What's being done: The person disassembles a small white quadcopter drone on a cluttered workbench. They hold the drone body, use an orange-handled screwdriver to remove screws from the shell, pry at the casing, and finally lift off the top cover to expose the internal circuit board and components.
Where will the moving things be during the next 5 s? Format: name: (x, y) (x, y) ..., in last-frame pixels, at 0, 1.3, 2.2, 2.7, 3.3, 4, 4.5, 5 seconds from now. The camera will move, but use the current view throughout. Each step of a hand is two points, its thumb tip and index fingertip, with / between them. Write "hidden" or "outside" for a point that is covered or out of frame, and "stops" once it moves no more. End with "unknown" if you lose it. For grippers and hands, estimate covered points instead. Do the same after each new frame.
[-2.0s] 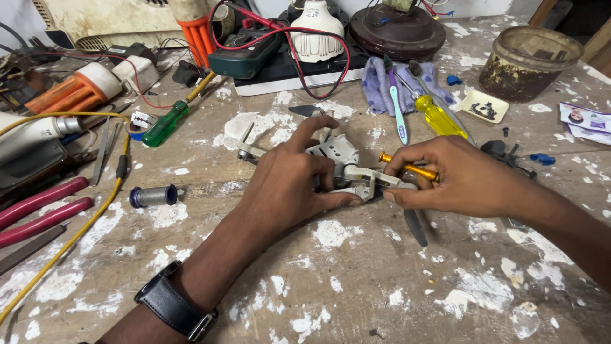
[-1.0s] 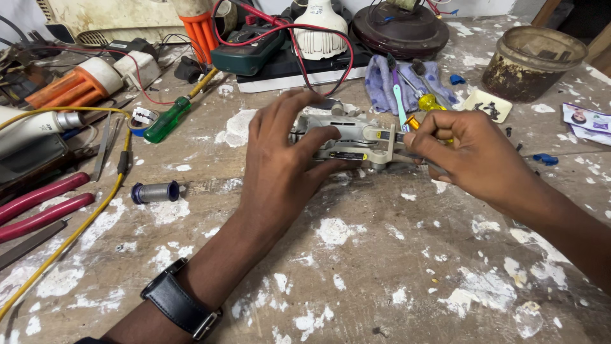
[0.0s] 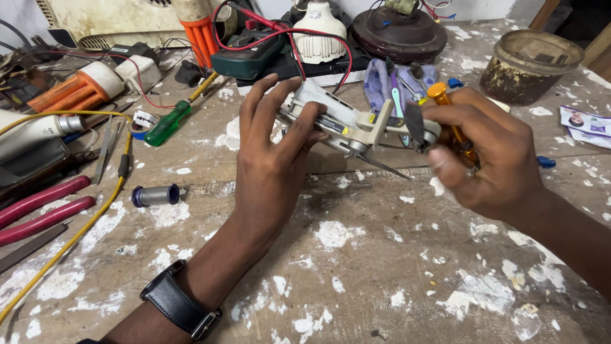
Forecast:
white quadcopter drone body: (329, 117) (346, 133) (351, 133) (355, 135) (355, 133) (362, 131) (365, 129) (367, 127)
white drone top cover: (313, 134) hidden (324, 140) (330, 141) (330, 137) (340, 139) stops
orange-handled precision screwdriver: (453, 119) (430, 132) (441, 130) (418, 136) (432, 123) (441, 110) (444, 116) (439, 111)
left hand: (318, 137)/(319, 107) (330, 120)/(328, 95) (370, 187)/(326, 87) (377, 192)/(315, 79) (376, 182)/(311, 77) (368, 184)/(329, 78) (374, 178)/(337, 79) (368, 184)/(336, 91)
right hand: (430, 147)/(422, 118) (412, 149)/(401, 147) (412, 160)/(415, 150) (401, 194)/(408, 156) (397, 172)/(419, 149) (405, 164)/(432, 144) (416, 176)/(437, 154) (431, 159)/(427, 154)

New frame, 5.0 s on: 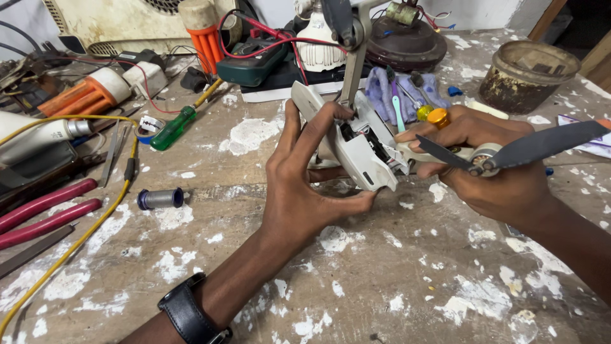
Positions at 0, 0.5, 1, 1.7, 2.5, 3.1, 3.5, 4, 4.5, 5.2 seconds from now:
white quadcopter drone body: (368, 134) (369, 134) (370, 137) (363, 132) (361, 131) (365, 128) (364, 128) (363, 127) (360, 128) (351, 139)
white drone top cover: (340, 141) (340, 139) (342, 143) (336, 134) (335, 136) (342, 135) (340, 132) (339, 132) (336, 133) (331, 163)
orange-handled precision screwdriver: (438, 119) (432, 116) (433, 123) (437, 126) (430, 117) (427, 134) (427, 132) (428, 132) (427, 123) (424, 165)
left hand: (369, 190)/(337, 99) (368, 191)/(352, 112) (372, 197)/(357, 123) (360, 192)/(365, 135) (356, 187)/(355, 130) (361, 191)/(374, 139) (361, 188)/(372, 136) (360, 189)/(371, 138) (361, 189)/(369, 137) (355, 210)/(366, 130)
right hand: (430, 166)/(427, 161) (425, 166)/(428, 169) (419, 177)/(432, 167) (428, 174)/(422, 146) (425, 153)/(411, 142) (416, 178)/(401, 147) (409, 168)/(396, 144) (401, 177)/(403, 145) (395, 182)/(398, 134) (396, 190)/(404, 166)

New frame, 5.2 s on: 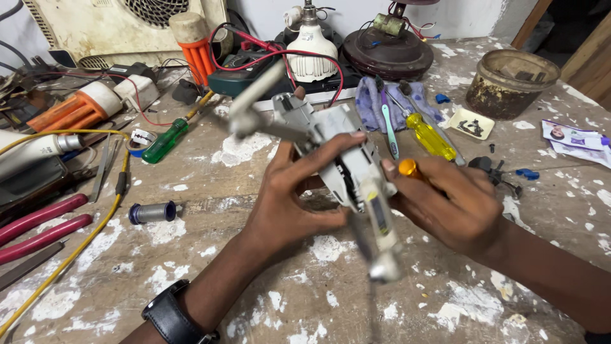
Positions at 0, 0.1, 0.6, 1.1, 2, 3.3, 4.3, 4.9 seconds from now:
white quadcopter drone body: (342, 148) (340, 148) (353, 140) (372, 132) (403, 145) (404, 152) (317, 233) (387, 141)
white drone top cover: (323, 172) (320, 172) (330, 162) (341, 138) (367, 128) (366, 129) (303, 113) (278, 112)
orange-handled precision screwdriver: (414, 172) (417, 185) (428, 165) (422, 137) (393, 224) (377, 228) (368, 312) (396, 216)
left hand: (349, 219)/(356, 139) (350, 221)/(359, 140) (360, 212)/(332, 104) (350, 190)/(302, 91) (359, 200)/(347, 113) (352, 180)/(351, 140) (323, 148)/(329, 149) (309, 156)/(312, 146)
right hand: (388, 197)/(395, 173) (393, 195)/(390, 175) (392, 192)/(399, 161) (388, 190)/(407, 149) (385, 197)/(391, 178) (378, 210)/(394, 183) (351, 269)/(337, 246) (386, 178)/(360, 174)

